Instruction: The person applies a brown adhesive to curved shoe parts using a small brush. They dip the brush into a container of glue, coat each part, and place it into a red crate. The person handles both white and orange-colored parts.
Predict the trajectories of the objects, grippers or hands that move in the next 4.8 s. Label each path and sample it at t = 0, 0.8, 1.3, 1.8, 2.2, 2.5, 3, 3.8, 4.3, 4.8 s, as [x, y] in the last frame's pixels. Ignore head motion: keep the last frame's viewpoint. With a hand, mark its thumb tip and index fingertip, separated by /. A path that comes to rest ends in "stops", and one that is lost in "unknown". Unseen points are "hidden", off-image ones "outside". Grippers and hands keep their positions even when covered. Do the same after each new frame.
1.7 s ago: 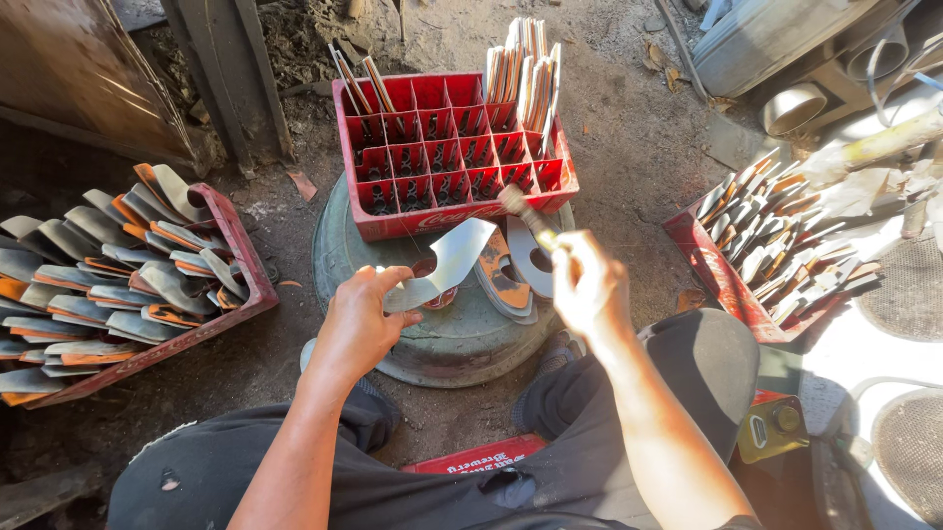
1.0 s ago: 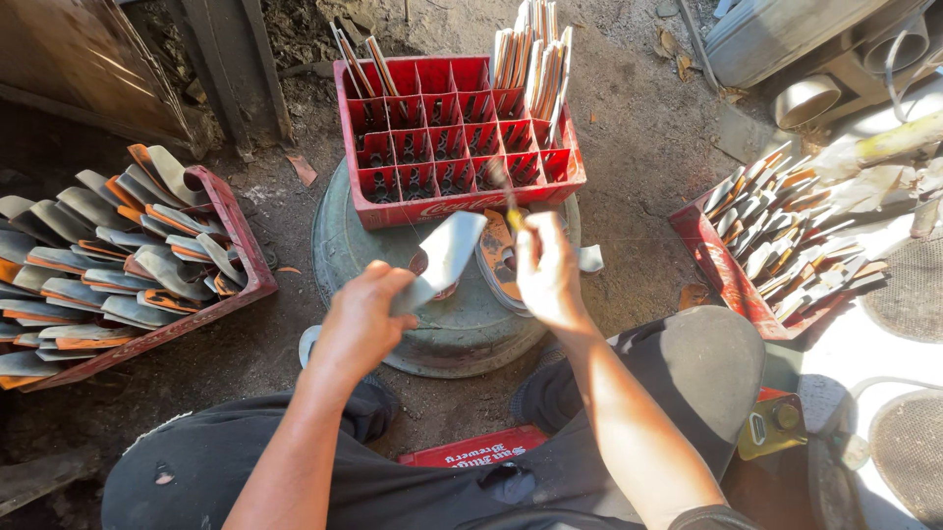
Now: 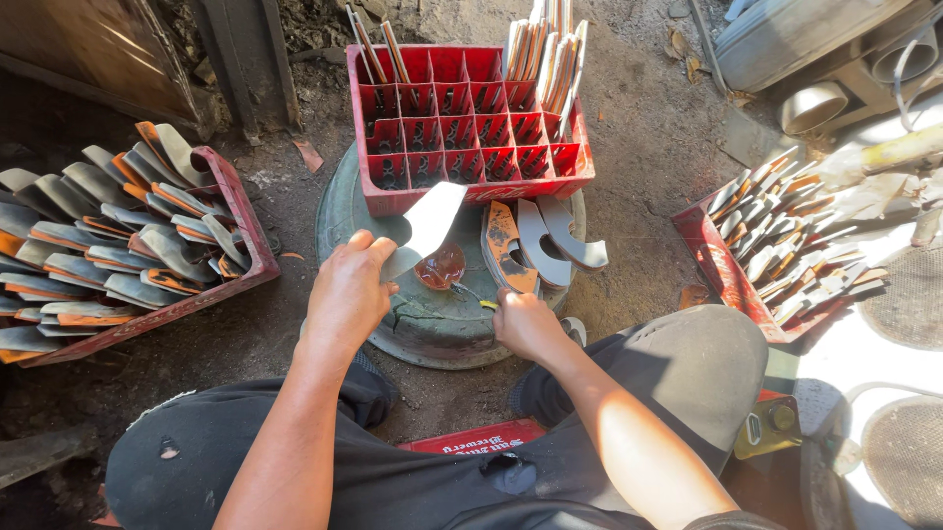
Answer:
small yellow-handled glue brush: [480, 300] [496, 281] [531, 243] [527, 235] [498, 269] [569, 246] [521, 260] [573, 243] [574, 234] [536, 242]
white curved shoe part: [427, 228] [446, 241] [458, 250] [470, 253] [476, 254] [472, 250] [476, 258] [473, 253] [477, 253] [483, 262]
left hand: [392, 289]/[392, 249] [414, 306]/[412, 267] [425, 310]/[427, 268] [428, 312]/[430, 278] [431, 316]/[432, 280] [433, 313]/[429, 282] [433, 313]/[435, 282] [436, 314]/[433, 278] [447, 318]/[440, 279] [436, 322]/[441, 284]
right hand: [498, 311]/[503, 308] [529, 280]/[520, 275] [555, 258]/[550, 250] [545, 261]/[540, 255] [534, 278]/[524, 268] [583, 258]/[582, 252] [548, 288]/[538, 273] [588, 266]/[585, 256] [598, 249]/[592, 239] [560, 269]/[554, 254]

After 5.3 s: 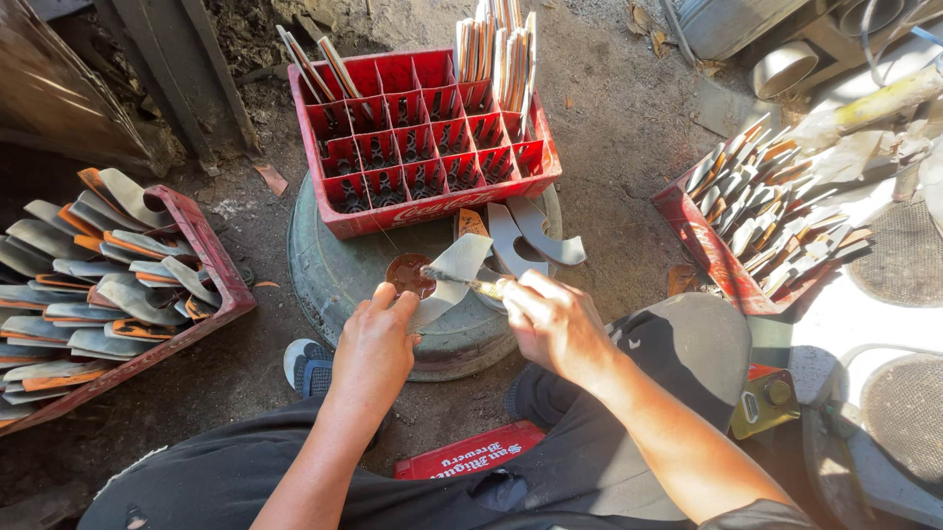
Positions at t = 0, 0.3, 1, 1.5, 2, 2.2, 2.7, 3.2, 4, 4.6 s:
small yellow-handled glue brush: [480, 287] [549, 246] [485, 172] outside [395, 39] [407, 8] [447, 226] [485, 268] [464, 253] [437, 281]
white curved shoe part: [454, 275] [447, 267] [448, 248] [400, 30] [383, 65] [377, 71] stops
orange curved shoe part: [474, 243] [474, 243] [474, 243] [474, 243] [474, 243] [474, 243] [474, 243] [477, 248] [396, 237] [226, 248]
left hand: [414, 342]/[413, 306] [423, 338]/[412, 300] [467, 357]/[424, 238] [343, 274]/[278, 224] [330, 304]/[266, 257] [316, 293]/[265, 257] [317, 274]/[274, 235] [346, 282]/[308, 242] [394, 272]/[397, 259] [195, 253]/[210, 252]
right hand: [517, 298]/[506, 286] [565, 265]/[562, 255] [469, 235]/[446, 214] [400, 25]/outside [380, 75]/[391, 56] [374, 51]/outside [446, 264]/[450, 232] [488, 290]/[497, 264] [421, 304]/[438, 272] [452, 302]/[451, 278]

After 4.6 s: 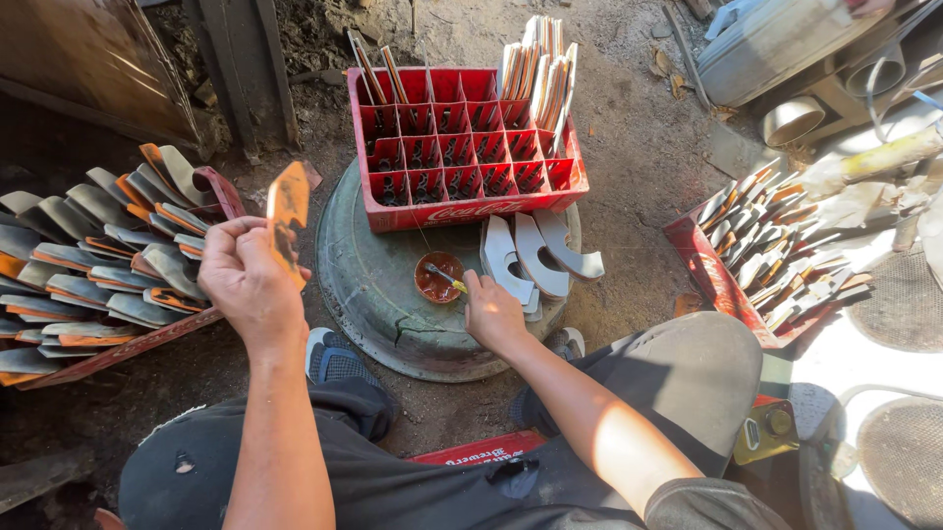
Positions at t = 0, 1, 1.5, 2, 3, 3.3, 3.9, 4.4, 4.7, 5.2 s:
small yellow-handled glue brush: [457, 284] [481, 258] [492, 233] [524, 217] [502, 285] [488, 263] [512, 276] [471, 283] [475, 276] [546, 233]
orange curved shoe part: [287, 221] [412, 246] [417, 243] [424, 246] [420, 242] [438, 248] [429, 246] [438, 254] [442, 254] [431, 242]
left hand: [253, 225]/[266, 226] [371, 239]/[385, 238] [373, 247]/[376, 236] [379, 248]/[385, 238] [376, 246]/[377, 240] [391, 250]/[396, 244] [382, 252]/[386, 242] [394, 256]/[399, 249] [399, 257]/[403, 248] [382, 248]/[389, 241]
right hand: [470, 305]/[471, 282] [505, 275]/[501, 261] [496, 260]/[488, 251] [543, 233]/[541, 221] [522, 288]/[512, 277] [511, 273]/[504, 261] [531, 287]/[527, 274] [493, 295]/[486, 278] [497, 285]/[491, 275] [552, 252]/[552, 246]

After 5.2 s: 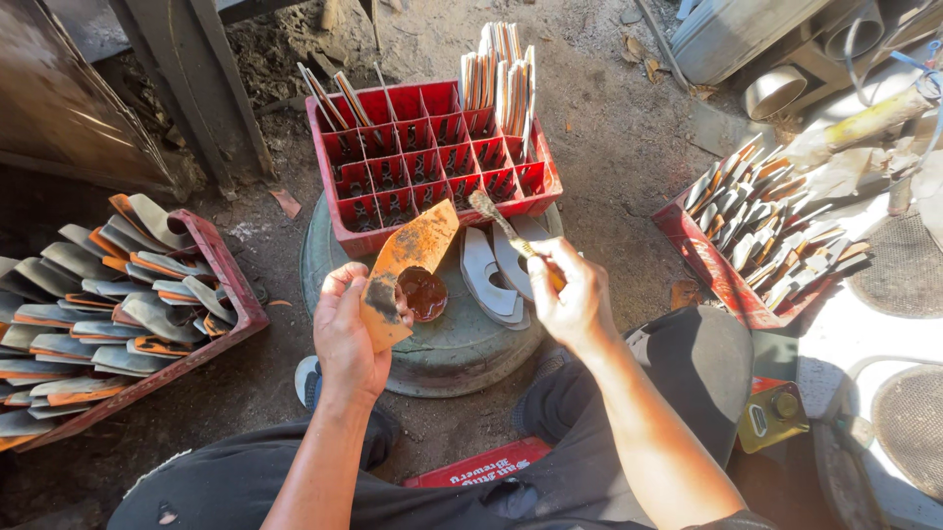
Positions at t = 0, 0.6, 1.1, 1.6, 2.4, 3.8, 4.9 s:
small yellow-handled glue brush: [519, 243] [448, 297] [467, 293] [480, 357] [471, 298] [544, 254] [500, 267]
orange curved shoe part: [401, 266] [260, 252] [213, 233] [264, 217] [425, 266] [439, 272] [447, 270]
left hand: [356, 275]/[363, 268] [214, 279]/[252, 273] [150, 287]/[200, 258] [295, 274]/[289, 248] [404, 324]/[394, 287] [410, 330]/[405, 291] [421, 330]/[414, 292]
right hand: [527, 262]/[527, 255] [466, 309]/[465, 297] [486, 306]/[493, 302] [489, 361]/[488, 358] [501, 299]/[490, 288] [561, 266]/[556, 257] [521, 281]/[514, 267]

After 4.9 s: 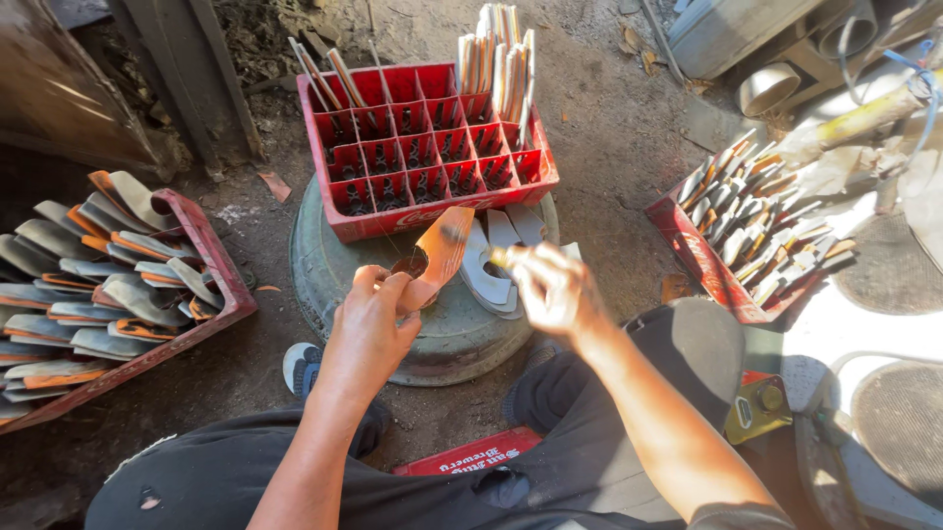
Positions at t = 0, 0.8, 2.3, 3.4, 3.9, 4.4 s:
small yellow-handled glue brush: [495, 255] [500, 255] [566, 218] [580, 247] [533, 191] [442, 290]
orange curved shoe part: [441, 256] [450, 262] [431, 236] [487, 330] [441, 292] [313, 225]
left hand: [413, 316]/[407, 278] [414, 317]/[415, 283] [418, 300]/[400, 261] [426, 305]/[496, 347] [411, 334]/[447, 309] [319, 289]/[324, 239]
right hand: [515, 269]/[508, 255] [523, 266]/[512, 255] [576, 240]/[574, 225] [559, 282]/[563, 297] [529, 226]/[518, 220] [462, 309]/[457, 288]

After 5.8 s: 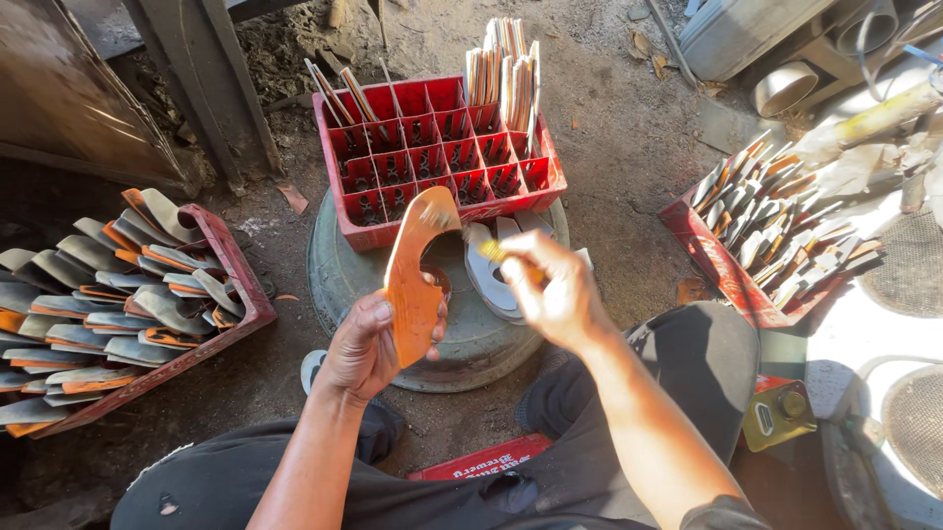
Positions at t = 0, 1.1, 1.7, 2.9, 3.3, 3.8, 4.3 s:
small yellow-handled glue brush: [488, 247] [485, 262] [505, 237] [483, 269] [454, 297] [486, 331] [495, 289]
orange curved shoe part: [411, 274] [405, 276] [414, 284] [386, 260] [400, 251] [400, 252] [433, 265]
left hand: [386, 306]/[432, 283] [386, 317]/[425, 285] [388, 327]/[435, 301] [385, 331]/[405, 281] [382, 315]/[373, 263] [387, 313]/[374, 262] [410, 322]/[410, 277]
right hand: [496, 274]/[492, 260] [502, 281]/[500, 273] [531, 249]/[527, 236] [502, 284]/[500, 273] [469, 310]/[465, 295] [499, 340]/[497, 328] [524, 301]/[519, 292]

